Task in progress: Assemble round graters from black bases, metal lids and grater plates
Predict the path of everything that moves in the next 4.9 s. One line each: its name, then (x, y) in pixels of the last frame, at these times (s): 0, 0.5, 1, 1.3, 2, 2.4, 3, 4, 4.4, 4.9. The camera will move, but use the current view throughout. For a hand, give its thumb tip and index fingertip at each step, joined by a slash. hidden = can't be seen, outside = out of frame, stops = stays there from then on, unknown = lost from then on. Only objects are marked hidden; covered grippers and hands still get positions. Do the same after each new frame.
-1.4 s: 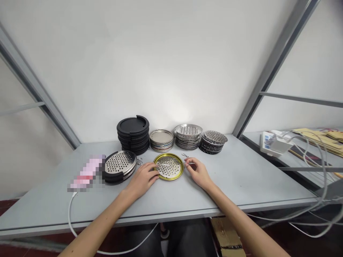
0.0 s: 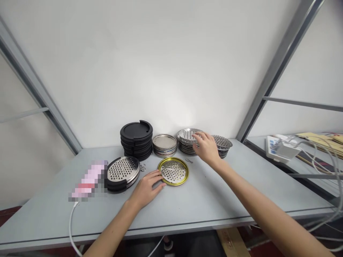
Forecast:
gold-rimmed metal lid with grater insert: (173, 171) (173, 171) hidden hidden hidden hidden hidden (172, 176) (174, 174) (182, 167)
rimmed perforated steel plate: (190, 135) (191, 124) (169, 165) (173, 169) (173, 172) (172, 172) (172, 173) (172, 171) (174, 171) (182, 162)
left hand: (164, 184)/(165, 177) (163, 182)/(165, 177) (166, 185)/(149, 158) (169, 187)/(158, 160) (169, 187)/(159, 166) (168, 187)/(158, 167) (169, 189)/(159, 167) (162, 179)/(162, 172) (164, 180)/(166, 173) (158, 178)/(162, 169)
right hand: (195, 143)/(191, 138) (197, 134)/(194, 136) (187, 160)/(184, 162) (188, 163)/(184, 156) (184, 171)/(183, 162) (183, 173)/(181, 163) (183, 174)/(181, 164) (185, 176)/(182, 164) (187, 170)/(185, 163) (194, 168)/(190, 162)

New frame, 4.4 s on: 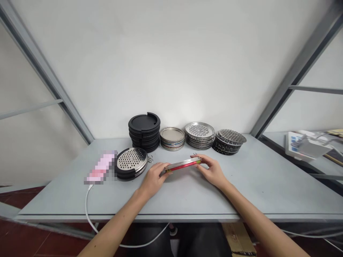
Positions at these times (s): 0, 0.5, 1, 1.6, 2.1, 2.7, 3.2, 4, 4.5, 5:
gold-rimmed metal lid with grater insert: (181, 166) (190, 160) hidden hidden hidden hidden hidden hidden hidden hidden
rimmed perforated steel plate: (181, 163) (190, 155) (186, 164) (186, 165) (186, 165) (186, 163) (187, 162) (194, 163) (184, 163) (183, 164)
round black base: (144, 122) (144, 122) (145, 122) (144, 122) (160, 119) (183, 165) (164, 177) (175, 164) (177, 164) (178, 165)
left hand: (171, 172)/(173, 165) (165, 169)/(169, 161) (150, 133)/(148, 126) (142, 134)/(143, 125) (143, 134)/(143, 124) (154, 157)/(169, 153) (143, 190)/(152, 187) (168, 176)/(175, 168) stops
right hand: (195, 163)/(193, 157) (202, 162)/(198, 156) (188, 179)/(186, 173) (151, 131)/(148, 128) (175, 125)/(169, 123) (200, 153)/(193, 145) (185, 182)/(184, 166) (198, 177)/(191, 169) (190, 181)/(183, 174) (196, 164)/(194, 158)

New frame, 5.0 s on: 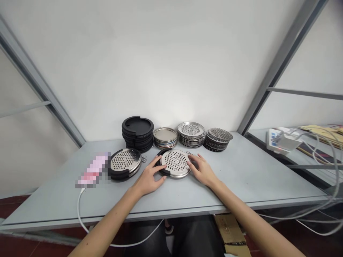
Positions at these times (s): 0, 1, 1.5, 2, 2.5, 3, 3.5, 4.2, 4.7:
rimmed perforated steel plate: (175, 162) (173, 163) (174, 163) (174, 158) (177, 164) (165, 152) (123, 158) stops
round black base: (171, 163) (171, 166) (171, 165) (170, 163) (174, 166) (163, 157) (121, 161) stops
left hand: (163, 176)/(167, 166) (168, 179)/(161, 155) (168, 181)/(169, 163) (162, 169)/(165, 161) (166, 177)/(169, 165) (147, 162)/(150, 156) (115, 177)/(119, 168) (118, 172)/(121, 166) (132, 137)/(130, 125)
right hand: (188, 162)/(186, 156) (182, 177)/(182, 155) (184, 173)/(183, 156) (189, 165)/(186, 152) stops

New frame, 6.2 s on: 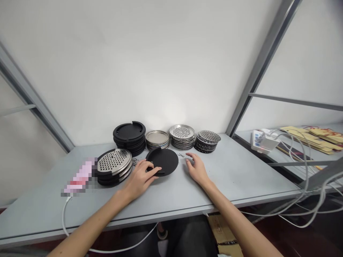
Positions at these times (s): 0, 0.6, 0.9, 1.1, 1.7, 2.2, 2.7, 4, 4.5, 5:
round black base: (162, 161) (157, 166) (155, 167) (155, 168) (155, 168) (154, 167) stops
plain silver metal lid: (158, 137) (158, 137) (158, 137) (158, 137) (155, 138) (156, 137) (155, 134) (161, 169) stops
left hand: (155, 175)/(161, 169) (154, 180)/(161, 174) (155, 179)/(157, 175) (156, 179)/(157, 174) (153, 178)/(156, 172) (154, 177)/(151, 178) (151, 172)/(150, 174) (153, 174)/(154, 173) (154, 177)/(155, 169) (154, 176)/(155, 174)
right hand: (187, 160)/(185, 154) (184, 162)/(182, 158) (182, 163)/(179, 159) (182, 164)/(178, 160) (158, 141)/(156, 136) (156, 143)/(156, 144) (161, 133)/(159, 134) (187, 159)/(183, 154) (209, 141)/(209, 138) (208, 139)/(209, 138)

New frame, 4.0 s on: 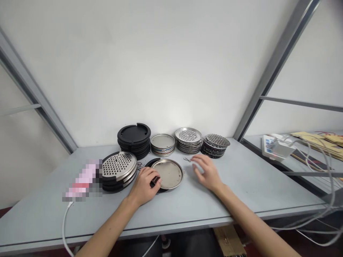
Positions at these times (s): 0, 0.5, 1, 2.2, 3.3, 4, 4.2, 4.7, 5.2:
flat spiked grater plate: (217, 141) (216, 140) (216, 140) (171, 159) (167, 172) stops
left hand: (159, 179)/(161, 179) (161, 183)/(162, 175) (161, 182)/(162, 180) (157, 174)/(158, 162) (158, 177)/(161, 171) (157, 176)/(160, 175) (157, 176)/(161, 175) (157, 177)/(161, 175) (159, 179)/(162, 179)
right hand: (196, 165)/(192, 159) (218, 146)/(218, 142) (217, 144)/(218, 142) (182, 170)/(178, 166) (181, 179)/(173, 174) (180, 174)/(176, 168) (181, 173)/(176, 166) (179, 173)/(177, 171) (178, 173)/(177, 171)

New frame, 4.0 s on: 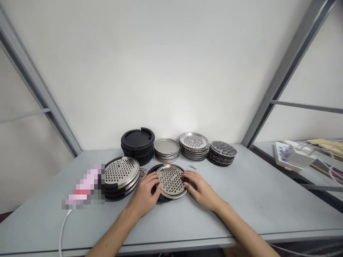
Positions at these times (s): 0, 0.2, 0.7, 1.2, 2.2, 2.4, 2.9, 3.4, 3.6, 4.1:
plain silver metal lid: (171, 181) (171, 181) (171, 182) (171, 182) (170, 183) (173, 185) (182, 191) stops
flat spiked grater plate: (171, 181) (171, 180) (171, 181) (171, 180) (170, 181) (173, 185) (181, 191) (180, 192) stops
left hand: (160, 185)/(163, 183) (160, 185)/(164, 183) (160, 185)/(164, 183) (163, 188)/(166, 188) (162, 188)/(165, 182) (164, 193)/(168, 184) (166, 199)/(168, 181) (166, 199)/(169, 181) (168, 203)/(169, 183) (173, 215)/(170, 186)
right hand: (185, 183)/(180, 176) (185, 182)/(181, 174) (184, 182)/(181, 180) (183, 182)/(181, 179) (185, 181)/(184, 173) (188, 178)/(185, 168) (185, 171)/(177, 167) (182, 177)/(177, 174) (179, 182)/(176, 174) (180, 182)/(174, 177)

